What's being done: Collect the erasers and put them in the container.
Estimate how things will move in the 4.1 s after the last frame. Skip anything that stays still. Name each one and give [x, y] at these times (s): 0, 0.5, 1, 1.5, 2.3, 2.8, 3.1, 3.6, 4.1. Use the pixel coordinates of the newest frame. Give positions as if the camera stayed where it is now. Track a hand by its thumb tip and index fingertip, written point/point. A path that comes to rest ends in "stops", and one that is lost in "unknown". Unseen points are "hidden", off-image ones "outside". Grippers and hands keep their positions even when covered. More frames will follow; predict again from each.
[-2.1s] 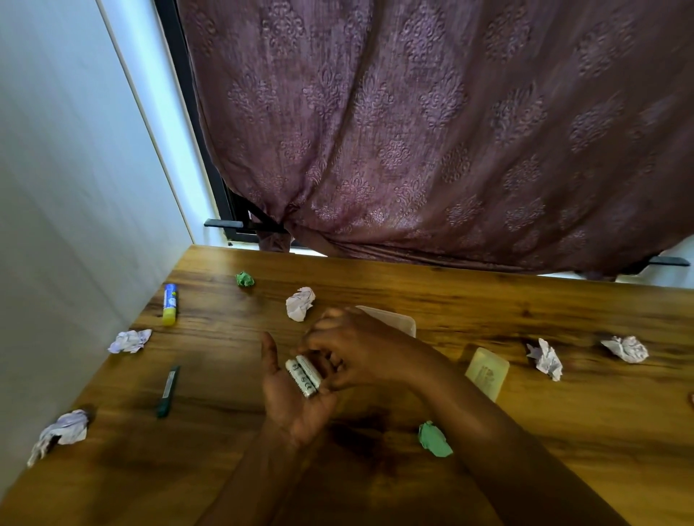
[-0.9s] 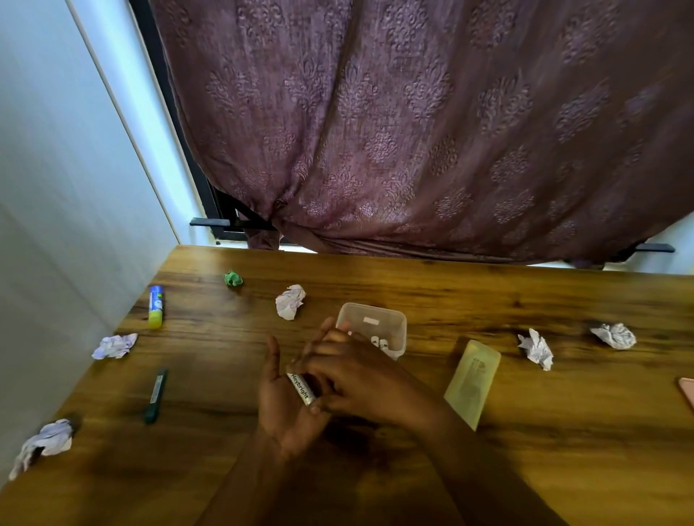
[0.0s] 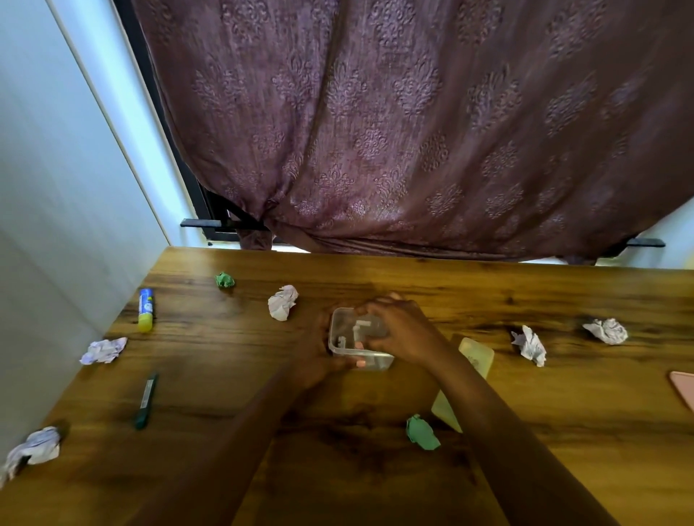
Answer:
clear plastic container: [358, 338] [369, 347] [409, 360] [406, 372] stops
pink container lid: [684, 388] [684, 388] [684, 388] outside outside [452, 339] [421, 348] [425, 352] [404, 357]
left hand: [362, 365]/[352, 315] [363, 379]/[349, 319] [397, 390]/[385, 328] [654, 454]/[648, 425] [678, 407]/[664, 377] [420, 371]/[409, 335] [390, 379]/[383, 347] [387, 348]/[374, 309] [397, 311]/[388, 307]
right hand: [355, 341]/[353, 308] [384, 375]/[386, 308] [510, 371]/[520, 322] outside outside [470, 373]/[465, 339] [446, 378]/[432, 350] [460, 337]/[457, 304] [417, 307]/[427, 295]

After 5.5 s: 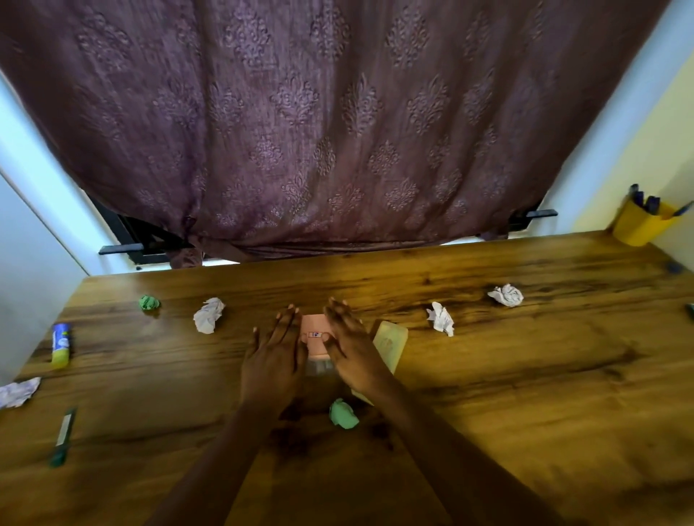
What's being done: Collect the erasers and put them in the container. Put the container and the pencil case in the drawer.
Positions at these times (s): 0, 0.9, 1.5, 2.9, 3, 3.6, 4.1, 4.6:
left hand: [302, 339]/[295, 307] [280, 357]/[272, 329] outside outside outside outside outside [266, 382]/[269, 377]
right hand: [323, 334]/[326, 302] [327, 357]/[326, 321] outside outside outside outside outside [344, 367]/[350, 349]

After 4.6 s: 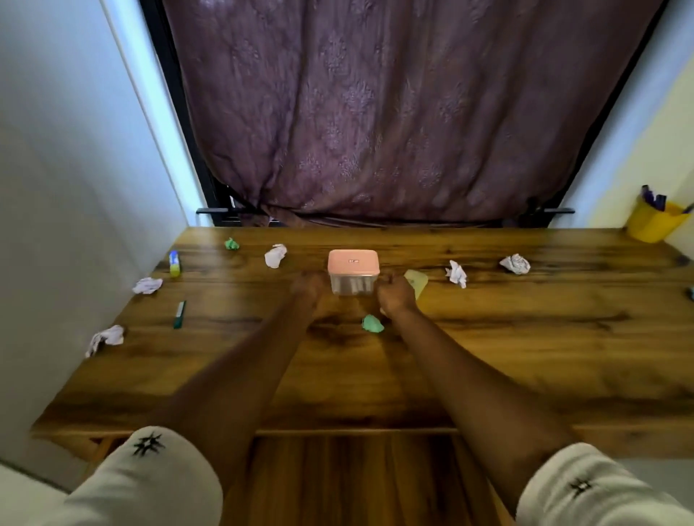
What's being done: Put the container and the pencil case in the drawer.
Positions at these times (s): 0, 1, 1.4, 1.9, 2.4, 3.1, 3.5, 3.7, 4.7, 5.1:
clear plastic container: [354, 283] [367, 517] outside outside outside hidden hidden hidden hidden hidden
pink container lid: [354, 261] [376, 477] outside outside outside stops
translucent yellow pencil case: [414, 284] [414, 284] [414, 284] [414, 284] [414, 284] [414, 284] [402, 297] [413, 294] outside outside
left hand: [323, 277]/[323, 281] [345, 490]/[339, 456] outside outside outside [359, 357]/[338, 330] [356, 352]/[336, 325] [356, 352]/[337, 324] outside/[379, 523] outside
right hand: [377, 278]/[382, 273] [406, 498]/[410, 475] outside outside outside [421, 313]/[415, 293] [383, 287]/[418, 266] [395, 286]/[422, 264] outside/[412, 523] outside

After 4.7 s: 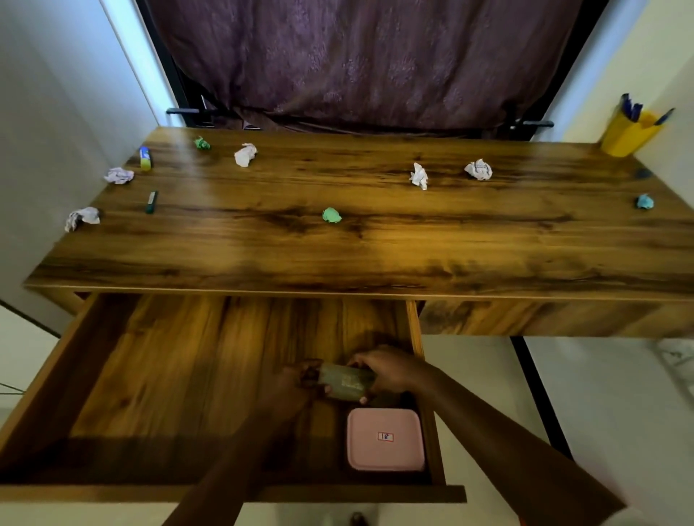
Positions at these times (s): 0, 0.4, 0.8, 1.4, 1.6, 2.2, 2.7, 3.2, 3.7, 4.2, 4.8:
translucent yellow pencil case: [349, 382] [364, 400] [359, 400] hidden hidden hidden hidden [369, 397] stops
blue and yellow glue stick: [144, 158] [144, 158] [144, 158] [144, 158] [144, 158] [144, 156] [155, 144] [216, 259] [291, 419] [317, 459] [320, 460]
left hand: [328, 392]/[323, 364] [334, 405]/[329, 377] [335, 399]/[327, 370] [166, 278]/[158, 260] [132, 249]/[120, 235] [130, 231]/[127, 219] [125, 225]/[124, 212] [142, 272]/[133, 253] [239, 456]/[247, 439] [243, 499]/[259, 479] [244, 506]/[258, 483]
right hand: [362, 397]/[348, 363] [372, 387]/[360, 376] [375, 385]/[365, 376] [250, 278]/[251, 264] [197, 247]/[203, 233] [144, 158]/[140, 140] [161, 159]/[154, 129] [214, 264]/[220, 246] [295, 424]/[296, 410] [322, 444]/[315, 435] [304, 421]/[288, 424]

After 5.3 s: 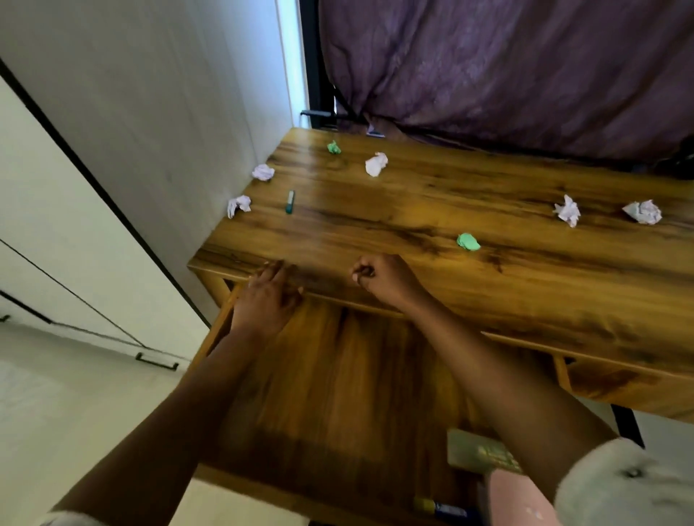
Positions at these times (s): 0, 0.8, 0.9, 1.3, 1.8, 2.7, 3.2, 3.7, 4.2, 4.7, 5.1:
slim dark green lead case: [290, 202] [291, 205] [291, 214] [322, 240] [400, 418] hidden hidden hidden hidden hidden hidden
left hand: [302, 289]/[293, 260] [287, 264]/[274, 236] [286, 264]/[274, 236] [285, 264]/[273, 240] [373, 452]/[367, 408] outside/[383, 507] [450, 465]/[454, 450] outside outside outside outside
right hand: [358, 277]/[352, 276] [299, 204]/[287, 203] [301, 203]/[296, 202] [332, 258]/[335, 248] [412, 440]/[384, 403] [433, 470]/[417, 467] [505, 454]/[490, 435] outside outside outside outside

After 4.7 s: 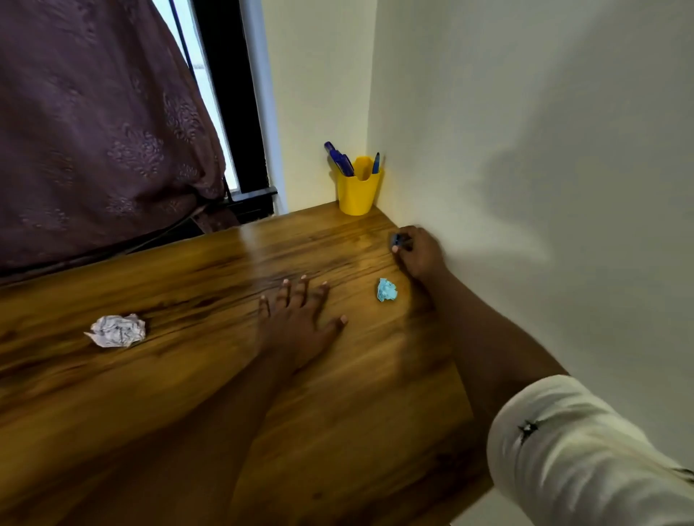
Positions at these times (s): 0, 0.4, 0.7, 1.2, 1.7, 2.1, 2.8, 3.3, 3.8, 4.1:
small blue sharpener: [398, 240] [416, 414] hidden hidden hidden hidden hidden hidden hidden hidden
left hand: [343, 314]/[324, 276] [322, 478]/[310, 416] outside unknown
right hand: [396, 249]/[397, 237] [408, 408]/[416, 382] outside unknown

